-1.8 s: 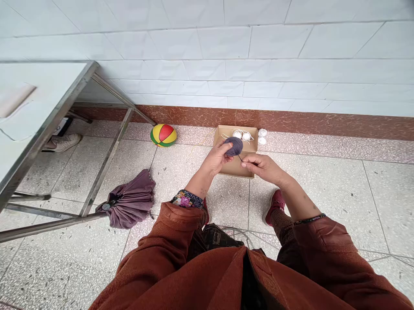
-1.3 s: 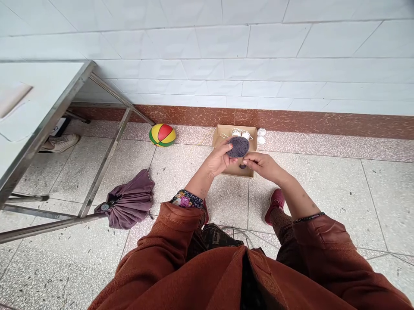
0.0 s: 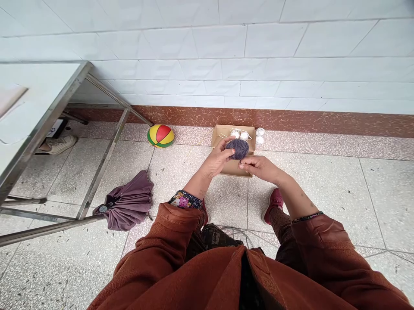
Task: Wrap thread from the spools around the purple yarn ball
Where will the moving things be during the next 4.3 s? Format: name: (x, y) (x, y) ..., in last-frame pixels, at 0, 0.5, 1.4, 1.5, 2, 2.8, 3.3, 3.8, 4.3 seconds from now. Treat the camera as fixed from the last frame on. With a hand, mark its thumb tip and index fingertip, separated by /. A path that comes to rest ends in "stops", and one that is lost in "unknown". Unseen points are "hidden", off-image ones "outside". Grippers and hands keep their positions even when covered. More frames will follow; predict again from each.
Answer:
purple yarn ball: (237, 149) (248, 161) (235, 149) (237, 154) (236, 149) (236, 149) (240, 148) (235, 151) (236, 146)
left hand: (236, 150)/(236, 138) (244, 166)/(249, 143) (238, 155)/(232, 136) (241, 163)/(238, 140) (238, 153)/(237, 141) (239, 157)/(240, 142) (237, 154)/(243, 138) (239, 154)/(236, 139) (237, 150)/(239, 137)
right hand: (238, 167)/(244, 172) (249, 148)/(249, 154) (239, 166)/(242, 171) (243, 159)/(243, 164) (238, 166)/(242, 172) (239, 166)/(241, 172) (246, 153)/(246, 159) (239, 164)/(239, 169) (243, 157)/(243, 162)

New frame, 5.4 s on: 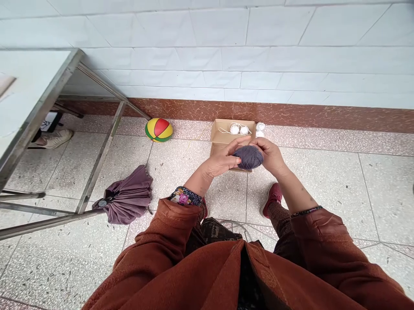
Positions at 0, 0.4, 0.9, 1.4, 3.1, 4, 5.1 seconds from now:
purple yarn ball: (248, 157) (234, 147) (236, 140) (249, 155) (227, 160) (233, 165) (236, 164)
left hand: (243, 161)/(251, 140) (237, 155)/(237, 138) (237, 150)/(240, 132) (246, 166)/(258, 139) (224, 161)/(234, 143) (240, 170)/(234, 158) (240, 173)/(243, 145)
right hand: (248, 144)/(248, 149) (238, 159)/(238, 164) (240, 152)/(242, 158) (257, 141)/(257, 145) (231, 146)/(232, 150) (238, 174)/(238, 178) (236, 146)/(237, 149)

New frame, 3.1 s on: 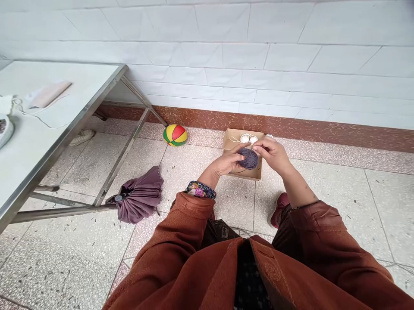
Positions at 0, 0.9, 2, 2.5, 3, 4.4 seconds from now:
purple yarn ball: (247, 158) (250, 165) (256, 162) (244, 150) (255, 163) hidden
left hand: (245, 158)/(253, 145) (257, 170)/(250, 160) (260, 169)/(261, 147) (248, 152)/(245, 143) (256, 172)/(260, 150) unknown
right hand: (252, 146)/(251, 150) (258, 170)/(256, 174) (256, 147)/(255, 151) (249, 168)/(250, 171) (256, 150)/(256, 153) (252, 169)/(251, 171)

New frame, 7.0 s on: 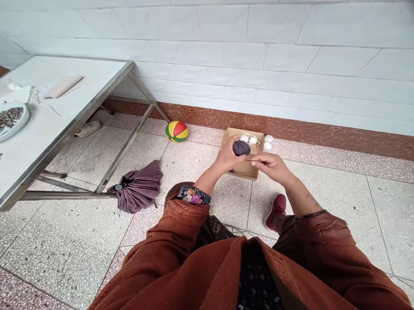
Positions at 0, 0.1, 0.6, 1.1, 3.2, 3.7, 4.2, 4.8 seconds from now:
purple yarn ball: (241, 149) (243, 152) (248, 150) (254, 165) (249, 169) (250, 157) (254, 168) (251, 166)
left hand: (245, 156)/(241, 138) (246, 160)/(244, 143) (249, 156)/(250, 139) (254, 171)/(259, 153) (252, 173)/(257, 159) (250, 162)/(251, 138) (254, 178)/(261, 147) (253, 176)/(256, 153)
right hand: (249, 163)/(247, 165) (254, 160)/(250, 162) (250, 154)/(251, 159) (255, 151)/(255, 156) (269, 144)/(264, 148) (250, 163)/(249, 167) (256, 152)/(256, 158) (255, 153)/(256, 157)

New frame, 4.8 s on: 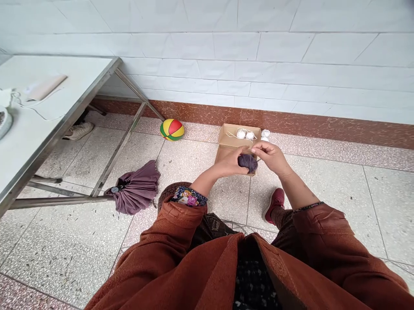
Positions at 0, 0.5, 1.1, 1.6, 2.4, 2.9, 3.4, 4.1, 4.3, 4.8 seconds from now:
purple yarn ball: (247, 163) (238, 151) (237, 145) (250, 164) (250, 160) (241, 148) (247, 159) (239, 152) (251, 160) (236, 146)
left hand: (249, 173)/(252, 149) (244, 158)/(238, 145) (235, 145)/(243, 137) (252, 166)/(256, 146) (252, 156)/(256, 144) (246, 154)/(245, 140) (251, 163)/(252, 153) (246, 157)/(241, 148) (252, 166)/(250, 153) (241, 149)/(233, 141)
right hand: (250, 149)/(252, 153) (244, 160)/(245, 163) (245, 154)/(246, 159) (249, 148)/(250, 154) (251, 146)/(252, 151) (248, 155)/(250, 159) (250, 147)/(252, 150) (246, 151)/(247, 155) (250, 146)/(252, 150) (243, 155)/(246, 159)

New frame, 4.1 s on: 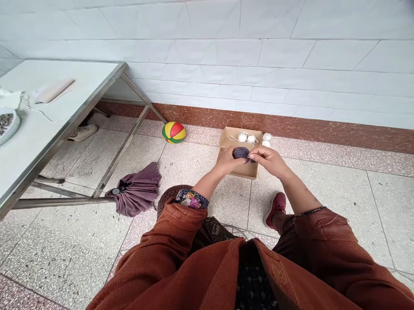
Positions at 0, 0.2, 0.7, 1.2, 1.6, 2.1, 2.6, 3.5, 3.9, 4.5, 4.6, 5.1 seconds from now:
purple yarn ball: (241, 155) (252, 164) (237, 149) (255, 167) (235, 147) (251, 157) (250, 163) (255, 161) (243, 157) (241, 154) (245, 160) (242, 154)
left hand: (247, 161)/(243, 151) (253, 170)/(252, 156) (242, 152)/(235, 145) (254, 176)/(254, 160) (241, 149)/(234, 143) (250, 162)/(250, 147) (252, 170)/(251, 156) (253, 170)/(253, 147) (248, 166)/(244, 147) (247, 160)/(242, 147) (249, 169)/(246, 149) (248, 159)/(245, 147)

